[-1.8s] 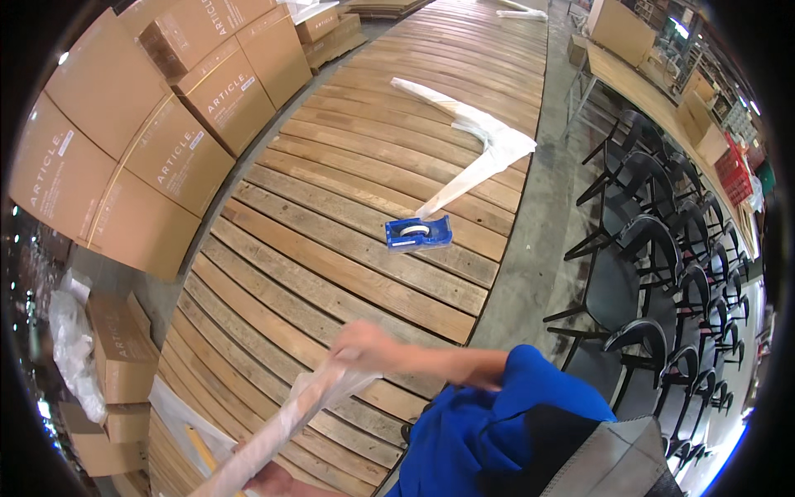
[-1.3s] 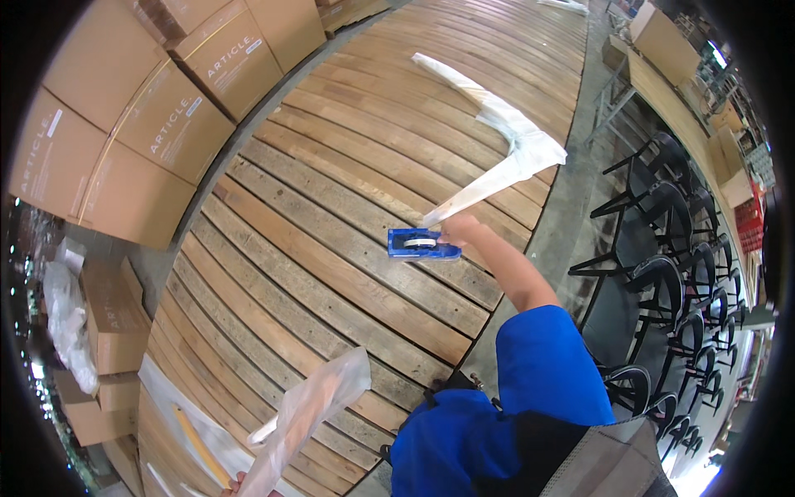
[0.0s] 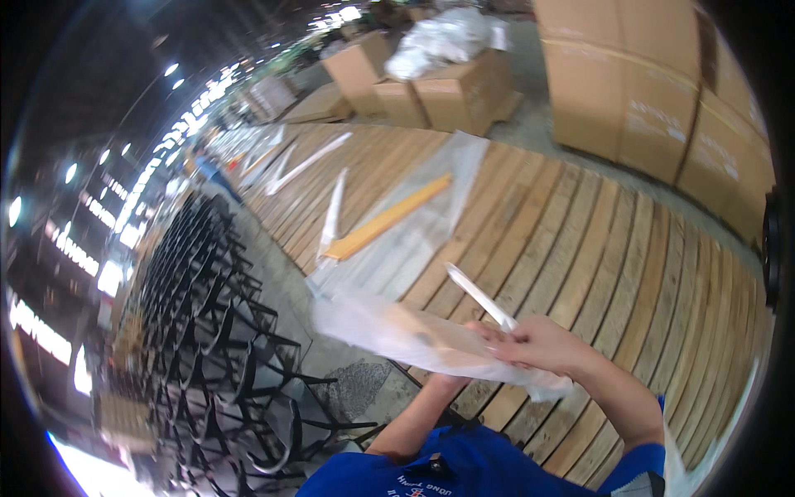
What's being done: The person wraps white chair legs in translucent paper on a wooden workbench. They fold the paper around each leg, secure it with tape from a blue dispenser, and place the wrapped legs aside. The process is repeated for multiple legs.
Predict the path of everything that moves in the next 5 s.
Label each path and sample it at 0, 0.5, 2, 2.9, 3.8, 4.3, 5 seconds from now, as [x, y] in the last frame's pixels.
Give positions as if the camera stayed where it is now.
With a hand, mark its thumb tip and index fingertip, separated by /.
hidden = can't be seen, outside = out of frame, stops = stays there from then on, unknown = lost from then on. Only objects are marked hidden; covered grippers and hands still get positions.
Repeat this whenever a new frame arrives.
paper-wrapped V-shaped wooden leg: [453, 352] [571, 287] [528, 370] [532, 372] [523, 354] [520, 364] [527, 369]
left hand: [472, 346]/[487, 337] [536, 298]/[555, 278] [509, 362]/[507, 357] [498, 377]/[500, 365] [483, 365]/[483, 355] [484, 377]/[486, 363] [500, 392]/[504, 378]
right hand: [489, 350]/[514, 367] [574, 334]/[579, 344] [545, 374]/[555, 380] [504, 377]/[508, 376] [650, 441]/[647, 446] [634, 469]/[632, 474] [506, 365]/[517, 370]

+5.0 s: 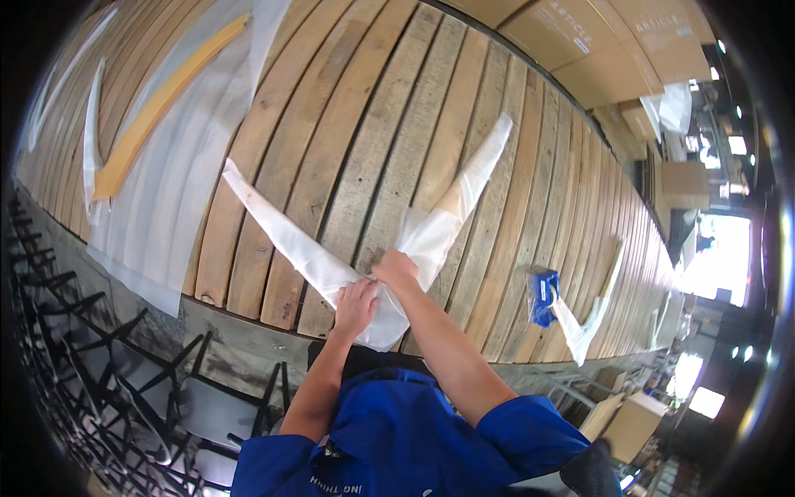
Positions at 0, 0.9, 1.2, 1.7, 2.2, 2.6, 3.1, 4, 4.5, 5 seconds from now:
paper-wrapped V-shaped wooden leg: [404, 267] [412, 266] [397, 272] [504, 377] [562, 496] [559, 471] [590, 393] [598, 333] stops
blue tape dispenser: [543, 297] [543, 297] [543, 297] [543, 297] [543, 297] [543, 297] [543, 297] [543, 297] [542, 286] [495, 315]
left hand: [378, 301]/[378, 283] [286, 252]/[250, 256] [288, 232]/[254, 241] [404, 282]/[359, 236] [543, 481]/[571, 442] [551, 410]/[563, 398] [557, 353]/[553, 351] [525, 352]/[514, 346] [424, 407]/[416, 403] outside
right hand: [374, 266]/[387, 267] [435, 238]/[448, 256] [416, 225]/[446, 243] [548, 387]/[554, 392] outside [564, 488]/outside [615, 376]/[621, 387] [577, 317]/[586, 305] [532, 292]/[551, 275] [487, 322]/[505, 299]

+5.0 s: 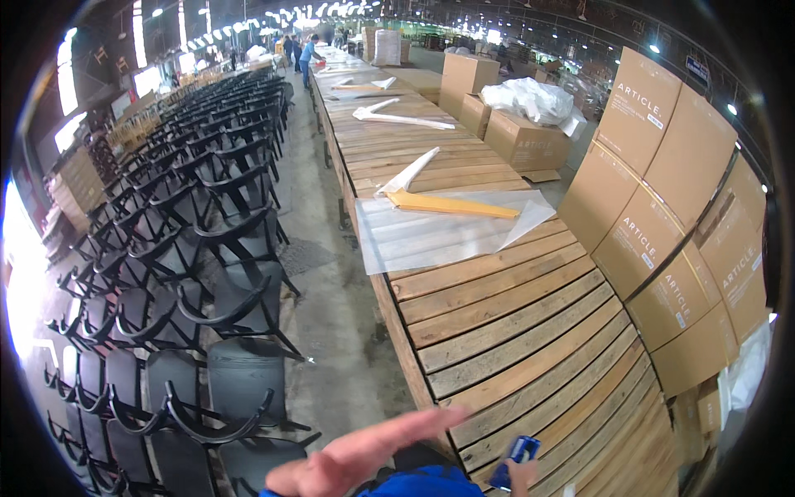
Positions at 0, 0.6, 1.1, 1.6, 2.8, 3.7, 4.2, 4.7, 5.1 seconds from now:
blue tape dispenser: [515, 460] [473, 350] [463, 312] stops
V-shaped wooden leg with yellow arm: [420, 201] [420, 201] [420, 201] [420, 201] [458, 198] [473, 205] stops
translucent wrapping paper sheet: [447, 232] [447, 232] [447, 232] [447, 232] [447, 232] [458, 243] [450, 229] [458, 215] [479, 194]
left hand: [327, 426]/[440, 419] [304, 155]/[412, 147] [343, 225]/[343, 237] [332, 220]/[327, 235] [428, 181]/[426, 180] [380, 224]/[378, 228] [378, 202]/[380, 206] [389, 192]/[392, 198] [445, 162]/[447, 164]
right hand: [506, 461]/[529, 460] [465, 354]/[488, 353] [466, 310]/[491, 314] [424, 220]/[434, 230] [469, 201]/[486, 206] [405, 285]/[416, 306] [405, 282]/[409, 294] [440, 242]/[437, 243] [510, 211]/[509, 212]

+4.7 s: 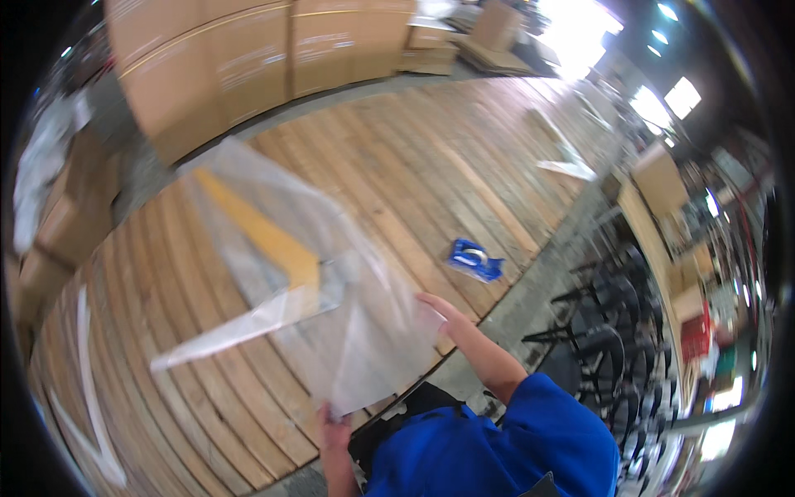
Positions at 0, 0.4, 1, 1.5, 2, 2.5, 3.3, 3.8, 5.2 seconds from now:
V-shaped wooden leg with yellow arm: [296, 261] [296, 261] [296, 261] [279, 255] [268, 267] [279, 255] [256, 213] [241, 247] [148, 383]
translucent wrapping paper sheet: [329, 280] [278, 262] [283, 266] [264, 257] [250, 286] [247, 276] [279, 212] [269, 187] [165, 280]
left hand: [322, 403]/[327, 395] [215, 312]/[219, 309] [305, 271]/[300, 256] [301, 254]/[293, 249] [272, 324]/[259, 308] [284, 251]/[254, 248] [267, 244]/[260, 225] [270, 271]/[267, 254] [150, 357]/[152, 330]
right hand: [414, 295]/[409, 300] [334, 194]/[337, 196] [357, 241]/[371, 228] [345, 232]/[346, 235] [326, 322]/[322, 319] [320, 301]/[322, 297] [245, 215]/[262, 181] [177, 133]/[167, 150] [124, 484]/[112, 469]

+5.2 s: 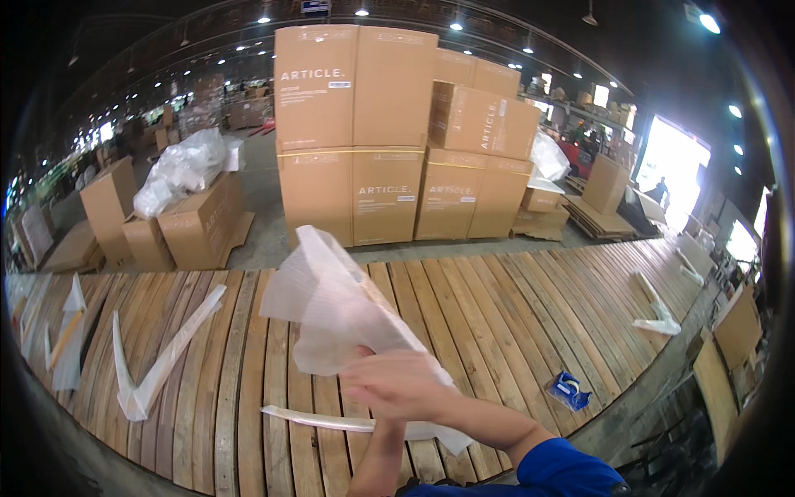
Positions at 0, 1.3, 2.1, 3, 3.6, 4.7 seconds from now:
V-shaped wooden leg with yellow arm: [404, 348] [483, 393] [452, 404] [507, 391] [467, 390] [467, 352]
translucent wrapping paper sheet: [354, 323] [480, 389] [452, 404] [507, 391] [458, 387] [448, 336]
left hand: [374, 349]/[376, 337] [435, 341]/[382, 321] [384, 346]/[359, 325] [443, 332]/[422, 321] [372, 349]/[360, 331] [421, 322]/[397, 301]
right hand: [360, 382]/[356, 370] [422, 371]/[429, 352] [564, 396]/[569, 385] [569, 410]/[564, 416] [559, 432]/[558, 437] [456, 347]/[473, 344]

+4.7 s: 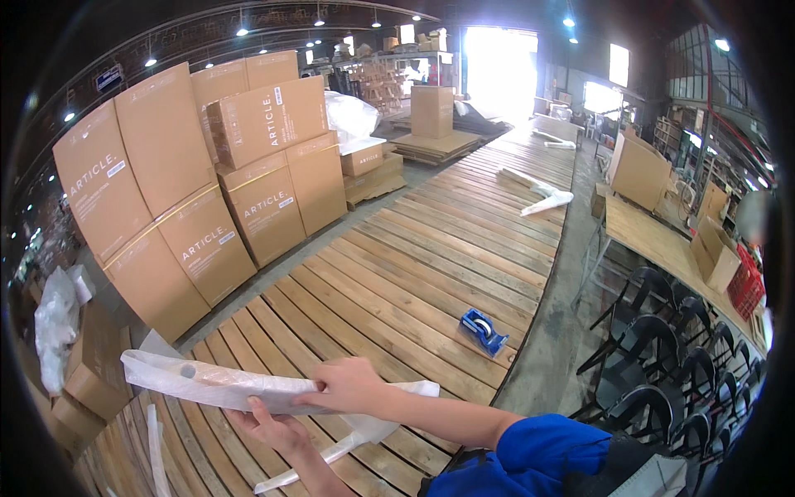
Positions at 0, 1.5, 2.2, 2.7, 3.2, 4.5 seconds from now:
V-shaped wooden leg with yellow arm: [317, 398] [387, 413] [399, 419] [384, 430] [394, 434] [425, 404]
translucent wrapping paper sheet: [286, 395] [393, 428] [399, 419] [384, 430] [394, 434] [425, 404]
left hand: [247, 402]/[221, 389] [376, 436]/[372, 439] [398, 435]/[390, 440] [399, 448]/[384, 448] [407, 445]/[387, 442] [427, 433]/[416, 426]
right hand: [300, 402]/[321, 382] [380, 396]/[401, 401] [404, 448]/[398, 441] [489, 330]/[492, 329] [496, 330]/[497, 337] [410, 424]/[419, 409]

